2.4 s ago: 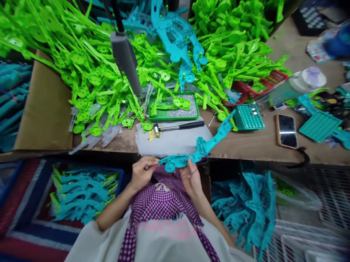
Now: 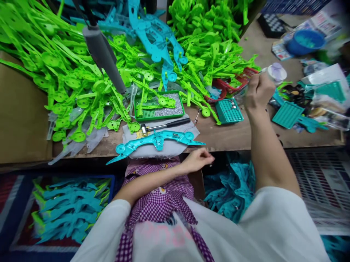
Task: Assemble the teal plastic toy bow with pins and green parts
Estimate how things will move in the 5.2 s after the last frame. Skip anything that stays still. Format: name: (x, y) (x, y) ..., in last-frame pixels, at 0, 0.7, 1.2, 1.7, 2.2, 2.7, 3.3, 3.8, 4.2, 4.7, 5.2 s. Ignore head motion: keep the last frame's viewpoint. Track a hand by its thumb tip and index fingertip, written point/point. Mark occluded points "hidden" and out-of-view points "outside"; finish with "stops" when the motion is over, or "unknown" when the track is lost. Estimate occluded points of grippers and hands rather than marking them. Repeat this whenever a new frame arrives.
thin red wire: hidden (211, 133) (206, 133) (189, 130) (148, 147) (156, 138) (163, 130) hidden hidden hidden hidden
left hand: (219, 162)/(212, 161) (211, 126)/(208, 127) (184, 133)/(183, 135) (127, 163)/(130, 164) (148, 154)/(150, 150) (141, 158)/(140, 152) (158, 130)/(157, 126) (152, 145)/(150, 145) (158, 140)/(155, 142) stops
right hand: (250, 77)/(245, 84) (202, 137)/(202, 142) (222, 118)/(220, 114) (197, 136)/(194, 131) (147, 144)/(143, 146) (143, 151)/(144, 157) (167, 130)/(167, 133) (169, 137)/(169, 139) (170, 140)/(170, 143) (163, 139)/(164, 141) (163, 137)/(163, 139)

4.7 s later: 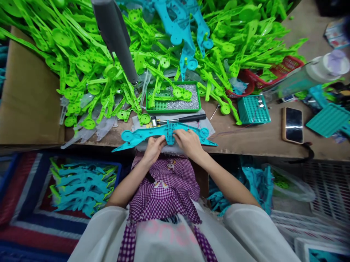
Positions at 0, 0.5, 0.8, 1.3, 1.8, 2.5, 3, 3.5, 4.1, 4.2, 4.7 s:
left hand: (167, 135)/(166, 137) (167, 135)/(167, 134) (168, 135)/(167, 135) (167, 137)/(166, 136) (169, 138)/(168, 138) (161, 137)/(162, 137) (156, 134)/(155, 134) (150, 133)/(151, 132) (150, 133)/(151, 133) (150, 133)/(151, 133) (145, 129)/(143, 129)
right hand: (174, 135)/(174, 136) (174, 133)/(173, 135) (177, 132)/(176, 133) (173, 132)/(173, 134) (174, 138)/(173, 138) (174, 138)/(172, 136) (173, 139)/(172, 137) (176, 138)/(173, 138) (174, 140)/(169, 140) (175, 142)/(169, 140) (185, 140)/(179, 130)

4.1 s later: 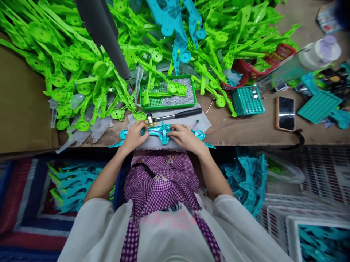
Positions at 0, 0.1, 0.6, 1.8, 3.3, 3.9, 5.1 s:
teal plastic bow body: (164, 133) (164, 134) (165, 134) (160, 134) (157, 136) (159, 135) (166, 133)
thin red wire: (196, 124) (196, 125) hidden (145, 127) (103, 126) hidden (195, 124)
left hand: (147, 132)/(148, 132) (146, 132)/(147, 132) (141, 129)/(140, 128) (126, 119)/(122, 122) (74, 114)/(70, 117) (134, 137)/(130, 125) (130, 133)/(134, 128)
right hand: (171, 137)/(167, 137) (173, 139)/(167, 138) (182, 137)/(176, 128) (180, 124)/(182, 122) (170, 122)/(169, 123) (176, 139)/(175, 139) (165, 140)/(163, 130)

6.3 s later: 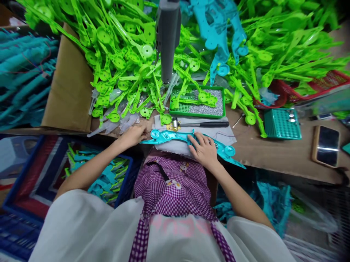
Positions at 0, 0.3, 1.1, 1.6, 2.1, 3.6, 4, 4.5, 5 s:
green plastic limb with round hub: (161, 110) (161, 110) (161, 110) (159, 108) (134, 135) (139, 137) (125, 123) (153, 139) (156, 131)
left hand: (146, 135)/(146, 134) (140, 123)/(140, 125) (148, 120)/(149, 117) (163, 124)/(160, 114) (139, 150)/(134, 141) (147, 151)/(143, 146) (135, 135)/(126, 128) (155, 158)/(153, 150) (160, 146)/(157, 140)
right hand: (189, 145)/(187, 135) (189, 145)/(188, 136) (193, 138)/(193, 127) (172, 110)/(168, 107) (171, 128)/(169, 129) (177, 118)/(175, 118) (161, 126)/(163, 128) (194, 127)/(194, 130) (177, 139)/(179, 127)

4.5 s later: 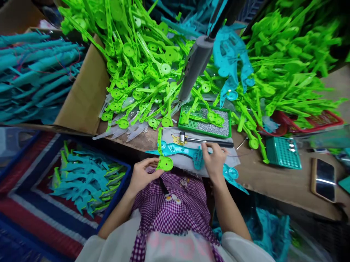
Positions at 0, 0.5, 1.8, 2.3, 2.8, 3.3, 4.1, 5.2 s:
teal plastic bow body: (197, 156) (197, 156) (201, 156) (205, 157) (204, 156) (206, 154) (206, 157) (207, 157)
green plastic limb with round hub: (161, 151) (164, 142) (161, 139) stops
left hand: (162, 171)/(160, 162) (166, 159)/(165, 152) (151, 125)/(155, 118) (159, 156)/(157, 152) (160, 156)/(150, 152) stops
right hand: (203, 145)/(202, 147) (188, 155)/(190, 143) (165, 154)/(161, 144) stops

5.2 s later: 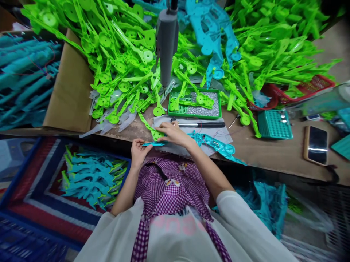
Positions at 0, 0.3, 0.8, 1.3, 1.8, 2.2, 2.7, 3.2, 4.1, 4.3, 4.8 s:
thin red wire: hidden hidden hidden hidden hidden (244, 143) (260, 141) (289, 142) (265, 140) (294, 141) (249, 121)
left hand: (152, 145)/(141, 142) (153, 147)/(143, 144) (153, 145)/(143, 140) (158, 140)/(158, 137) (162, 134)/(163, 130) (162, 133)/(161, 129) (162, 132)/(161, 129) (174, 123)/(179, 116) (171, 130)/(170, 128) (150, 132)/(149, 132) (145, 132)/(144, 133)
right hand: (156, 140)/(153, 131) (155, 142)/(153, 131) (157, 141)/(155, 132) (200, 139)/(197, 132) (200, 141)/(199, 135) (254, 130)/(245, 138) (272, 128)/(263, 134) (293, 133)/(280, 138) (277, 135)/(262, 137) (295, 132)/(276, 132) (254, 104)/(248, 98)

